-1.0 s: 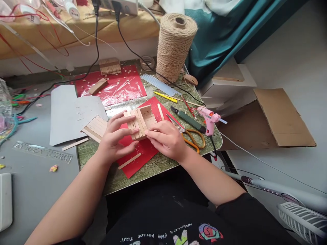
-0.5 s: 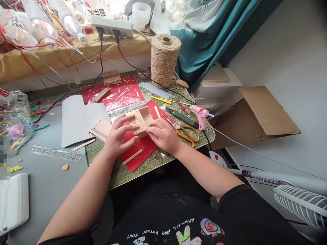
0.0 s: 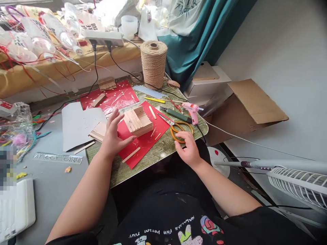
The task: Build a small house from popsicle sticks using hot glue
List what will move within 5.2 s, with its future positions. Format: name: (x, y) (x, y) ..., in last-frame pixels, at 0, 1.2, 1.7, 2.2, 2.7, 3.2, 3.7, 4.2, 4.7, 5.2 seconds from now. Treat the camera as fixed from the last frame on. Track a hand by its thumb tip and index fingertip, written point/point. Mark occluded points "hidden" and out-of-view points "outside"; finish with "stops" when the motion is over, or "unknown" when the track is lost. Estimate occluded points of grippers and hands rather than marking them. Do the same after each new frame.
popsicle stick house: (138, 122) (127, 122) (129, 126) (128, 130) (131, 129) (137, 128) (142, 128) (145, 127) (147, 128) (146, 119)
pink hot glue gun: (192, 110) (191, 109) (194, 109) (200, 113) (186, 122) (183, 124) (184, 130) (183, 137) (182, 135) (176, 133)
left hand: (136, 139)/(123, 115) (116, 133)/(114, 112) (114, 134)/(120, 118) (110, 135)/(123, 119) (119, 140)/(118, 115) (134, 143)/(126, 114) (152, 144)/(115, 126) (143, 141)/(130, 125) (142, 143)/(132, 116) (141, 124)/(134, 113)
right hand: (176, 142)/(176, 137) (186, 116)/(189, 111) (189, 113)/(189, 110) (192, 117)/(191, 116) (179, 127)/(178, 126) (177, 129)/(176, 129) (178, 136)/(174, 135) (180, 141)/(175, 140) (179, 141)/(174, 140) (172, 139)/(168, 137)

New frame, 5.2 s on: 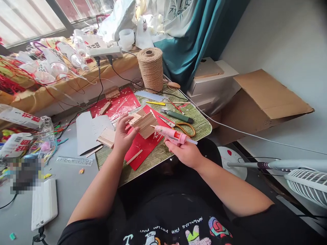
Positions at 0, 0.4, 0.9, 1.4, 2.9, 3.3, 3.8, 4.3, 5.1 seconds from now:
pink hot glue gun: (172, 135) (157, 137) (157, 139) (156, 140) (157, 141) (157, 142) stops
left hand: (139, 129)/(133, 118) (140, 133)/(132, 121) (141, 135)/(133, 123) (141, 135)/(133, 123) (142, 137)/(133, 123) stops
right hand: (166, 142)/(163, 140) (151, 142)/(151, 139) (150, 145)/(150, 144) (151, 146)/(151, 146) (150, 145)/(151, 146) (151, 147)/(155, 149) (152, 147)/(158, 150) (151, 147)/(156, 150) (153, 146)/(161, 150)

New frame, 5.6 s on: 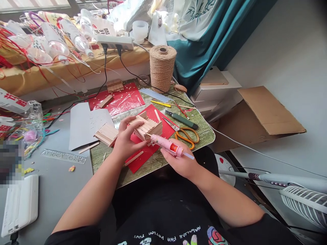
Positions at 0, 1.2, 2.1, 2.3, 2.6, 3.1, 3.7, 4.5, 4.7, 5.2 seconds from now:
pink hot glue gun: (169, 146) (169, 148) (168, 147) (170, 145) (175, 136) (166, 139) stops
left hand: (148, 140)/(143, 124) (148, 140)/(144, 125) (147, 140)/(144, 124) (149, 140)/(145, 125) (147, 138)/(142, 123) (146, 139)/(137, 121) stops
right hand: (162, 149)/(171, 154) (163, 150)/(175, 156) (162, 151)/(173, 155) (163, 150)/(171, 154) (168, 144)/(158, 134) (160, 147)/(156, 141) (161, 148)/(158, 144) (161, 146)/(160, 145) (161, 147)/(160, 146) (162, 145)/(158, 140)

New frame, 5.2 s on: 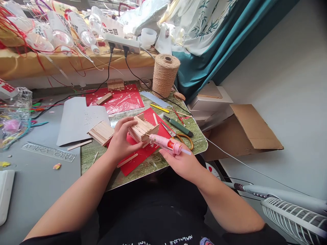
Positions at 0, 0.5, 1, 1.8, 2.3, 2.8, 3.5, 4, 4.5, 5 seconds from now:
popsicle stick house: (143, 130) (143, 130) (144, 130) (144, 130) (144, 130) (144, 130) (144, 130) (144, 130) (146, 134) (148, 138)
pink hot glue gun: (167, 144) (167, 144) (169, 143) (171, 141) (171, 141) (170, 142) (172, 141) (172, 140) (177, 139) (171, 142)
right hand: (161, 150)/(157, 144) (161, 149)/(157, 143) (162, 149)/(158, 143) (165, 147)/(161, 139) (164, 146)/(161, 140) (163, 148)/(161, 144) (164, 147)/(161, 139) (164, 146)/(161, 138) (167, 144)/(165, 142) (161, 148)/(158, 140)

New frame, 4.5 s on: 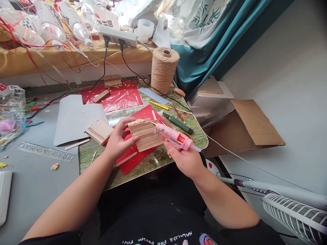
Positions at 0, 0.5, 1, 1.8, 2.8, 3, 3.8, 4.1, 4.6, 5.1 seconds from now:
pink hot glue gun: (176, 137) (170, 140) (172, 140) (172, 142) (173, 143) (174, 143) (171, 144) (170, 144) (169, 146) (166, 147)
right hand: (165, 142)/(164, 140) (160, 147)/(157, 138) (162, 145)/(159, 138) (163, 147)/(162, 146) (164, 147)/(163, 147) (164, 148)/(165, 149) (163, 149)/(161, 145) (163, 150)/(161, 147) (162, 150)/(161, 150) (160, 151)/(160, 153)

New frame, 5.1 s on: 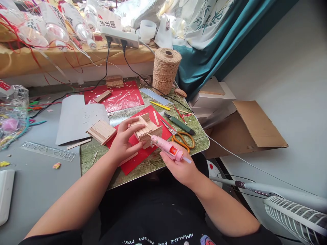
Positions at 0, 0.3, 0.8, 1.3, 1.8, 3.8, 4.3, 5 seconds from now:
pink hot glue gun: (168, 148) (165, 150) (162, 152) (164, 151) (168, 149) (176, 131) (172, 128) (173, 129)
right hand: (162, 152)/(162, 154) (159, 154)/(162, 158) (156, 156)/(164, 161) (158, 155)/(165, 161) (160, 153)/(165, 157) (162, 135)/(163, 133) (159, 132)/(160, 134) (159, 132)/(160, 132)

